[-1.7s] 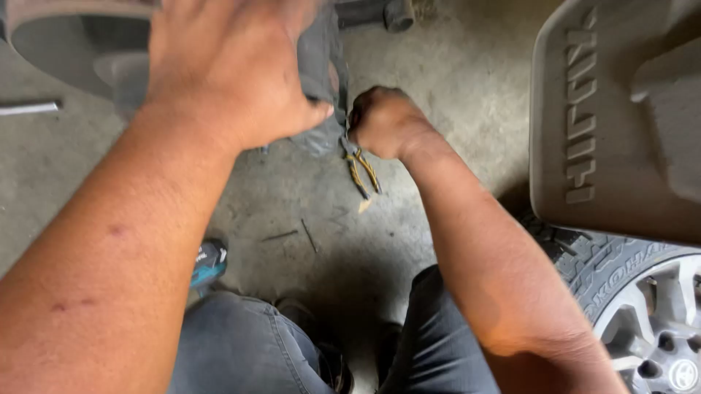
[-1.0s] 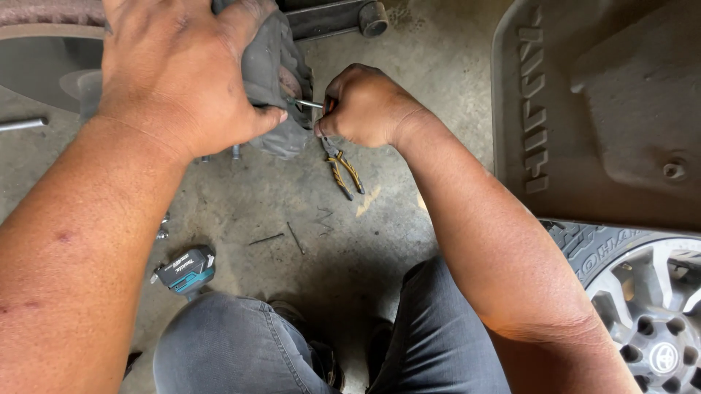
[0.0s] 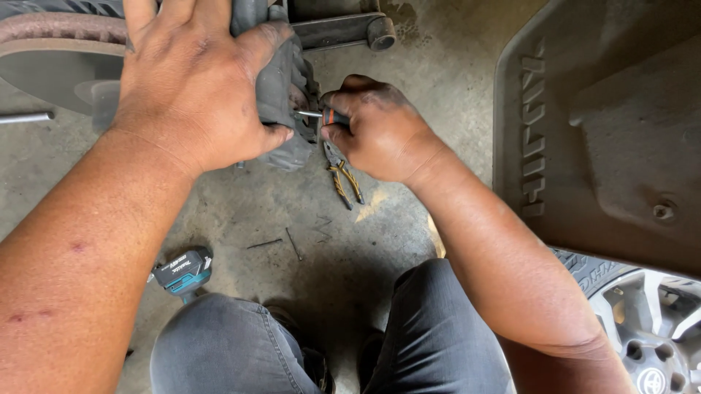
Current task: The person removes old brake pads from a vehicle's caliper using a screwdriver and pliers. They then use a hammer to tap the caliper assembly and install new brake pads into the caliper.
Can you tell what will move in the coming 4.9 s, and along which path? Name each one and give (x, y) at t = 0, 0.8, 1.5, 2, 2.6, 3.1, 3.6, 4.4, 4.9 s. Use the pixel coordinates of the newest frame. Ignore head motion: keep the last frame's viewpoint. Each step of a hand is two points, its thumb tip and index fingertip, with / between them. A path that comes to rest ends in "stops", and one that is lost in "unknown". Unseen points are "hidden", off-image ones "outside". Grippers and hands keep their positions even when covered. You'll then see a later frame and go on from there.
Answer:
screwdriver with black and orange handle: (330, 116) (326, 99) (334, 135) (336, 127) (323, 121) (324, 125) (318, 122) (328, 120) (325, 111)
right hand: (325, 131)/(333, 124) (324, 121)/(334, 112) (317, 145)/(338, 143) (324, 139)/(336, 130) (323, 107)/(349, 125) (323, 107)/(346, 128) (319, 99)/(350, 119) (320, 97)/(355, 113) (305, 109)/(333, 113)

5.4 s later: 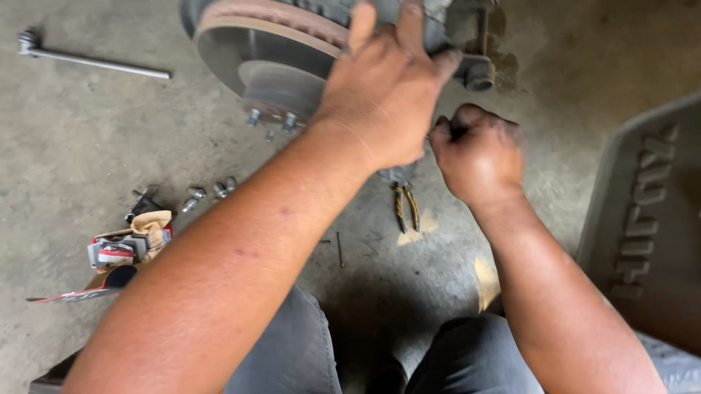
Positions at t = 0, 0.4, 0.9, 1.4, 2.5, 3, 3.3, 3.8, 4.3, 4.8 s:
screwdriver with black and orange handle: (453, 131) (460, 131) (461, 136) (434, 143) (428, 149) (429, 148) (430, 150) (450, 147) (450, 132) (451, 132)
left hand: (404, 136)/(451, 57) (397, 130)/(450, 67) (400, 126)/(436, 83) (412, 156)/(441, 63) (404, 129)/(441, 67) (407, 114)/(442, 67) (411, 145)/(447, 61) (417, 163)/(447, 65) (414, 157)/(447, 68) (413, 156)/(440, 73)
right hand: (445, 123)/(462, 143) (444, 125)/(475, 148) (439, 130)/(470, 153) (436, 122)/(462, 148) (437, 133)/(465, 154) (435, 135)/(470, 149) (434, 133)/(466, 152) (427, 158)/(443, 138) (483, 91)/(478, 106) (488, 85)/(476, 83)

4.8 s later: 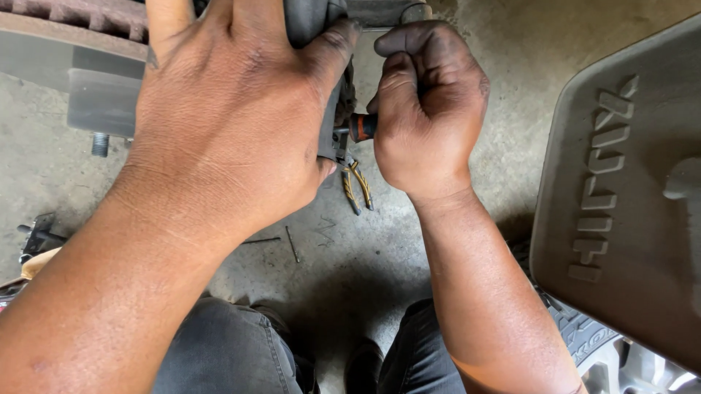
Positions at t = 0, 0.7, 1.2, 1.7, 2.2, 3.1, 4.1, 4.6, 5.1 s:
screwdriver with black and orange handle: (361, 127) (358, 130) (360, 129) (383, 158) (377, 142) (388, 145) (363, 152) (386, 158) (379, 154)
left hand: (321, 164)/(330, 45) (301, 136)/(339, 42) (322, 164)/(333, 53) (316, 167)/(347, 28) (310, 157)/(345, 38) (325, 170)/(349, 35) (331, 99)/(350, 43) (345, 110)/(342, 76) (350, 86)/(336, 86)
right hand: (400, 55)/(381, 54) (391, 61)/(373, 64) (392, 63)/(372, 67) (411, 128)/(408, 123) (402, 98)/(400, 93) (414, 108)/(421, 109) (416, 103)/(409, 106) (419, 99)/(411, 105) (418, 88)/(412, 100)

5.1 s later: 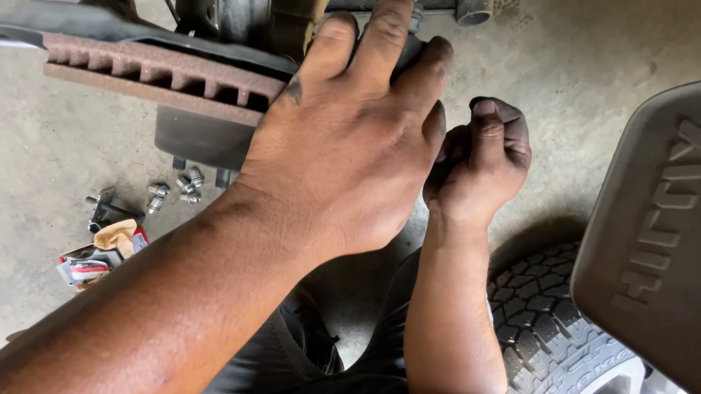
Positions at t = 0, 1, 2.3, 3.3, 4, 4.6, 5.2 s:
screwdriver with black and orange handle: (438, 171) (440, 164) (454, 158) (466, 142) (465, 143) (465, 145) (500, 116)
left hand: (434, 128)/(414, 119) (450, 93)/(444, 27) (449, 101)/(452, 35) (465, 101)/(458, 41) (437, 128)/(447, 76) (450, 92)/(445, 97) (456, 102)/(472, 74)
right hand: (488, 109)/(479, 120) (475, 105)/(469, 106) (517, 114)/(508, 118) (487, 80)/(478, 86) (483, 80)/(475, 91) (513, 88)/(498, 110) (602, 73)/(590, 87)

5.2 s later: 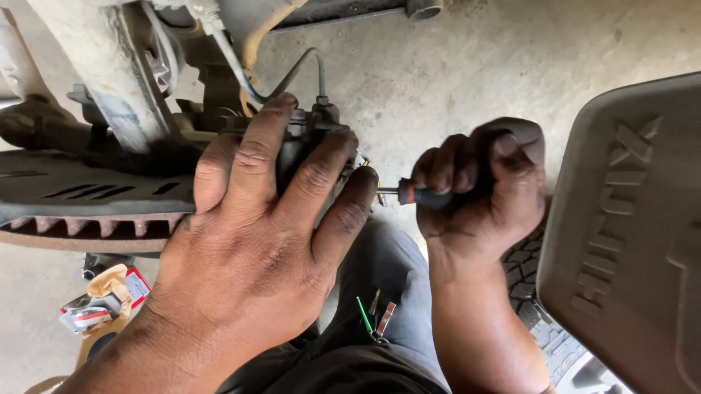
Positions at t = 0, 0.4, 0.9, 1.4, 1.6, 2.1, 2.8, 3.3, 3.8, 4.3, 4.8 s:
screwdriver with black and orange handle: (411, 192) (388, 186) (384, 188) (386, 193) (385, 190) (378, 182) (367, 214) (393, 179) (381, 186) (396, 179) (380, 166)
left hand: (348, 211)/(365, 174) (349, 209)/(374, 172) (358, 182)/(346, 143) (350, 183)/(342, 141) (342, 199)/(335, 174) (351, 197)/(340, 143) (309, 228)/(305, 213) (324, 255)/(310, 196) (314, 239)/(312, 221) (312, 251)/(308, 222) (299, 245)/(297, 221)
right hand: (495, 149)/(489, 159) (452, 128)/(451, 136) (448, 128)/(444, 126) (386, 165)/(390, 168) (368, 217)/(377, 185) (368, 208)/(370, 184) (349, 220)/(372, 213) (362, 193)/(379, 185) (354, 199)/(381, 188) (375, 190)/(386, 177) (377, 177)/(378, 169)

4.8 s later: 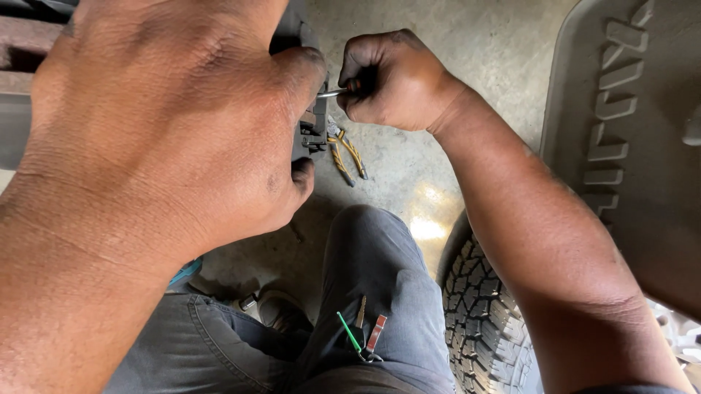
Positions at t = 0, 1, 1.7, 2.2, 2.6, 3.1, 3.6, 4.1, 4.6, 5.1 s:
screwdriver with black and orange handle: (353, 86) (348, 93) (336, 101) (327, 133) (347, 99) (327, 98) (331, 97) (341, 92) stops
left hand: (259, 146)/(253, 106) (268, 143)/(260, 100) (287, 149)/(264, 89) (294, 149)/(265, 73) (293, 162)/(267, 86) (280, 146)/(264, 84) (289, 159)/(257, 96) (292, 158)/(264, 88) (297, 162)/(294, 60) (299, 142)/(297, 52)
right hand: (351, 102)/(351, 90) (341, 62)/(366, 85) (337, 72)/(369, 103) (348, 118)/(355, 143) (346, 69)/(368, 93) (329, 71)/(352, 94) (335, 63)/(364, 89) (381, 40)/(371, 16) (378, 42)/(365, 23) (377, 37)/(363, 25)

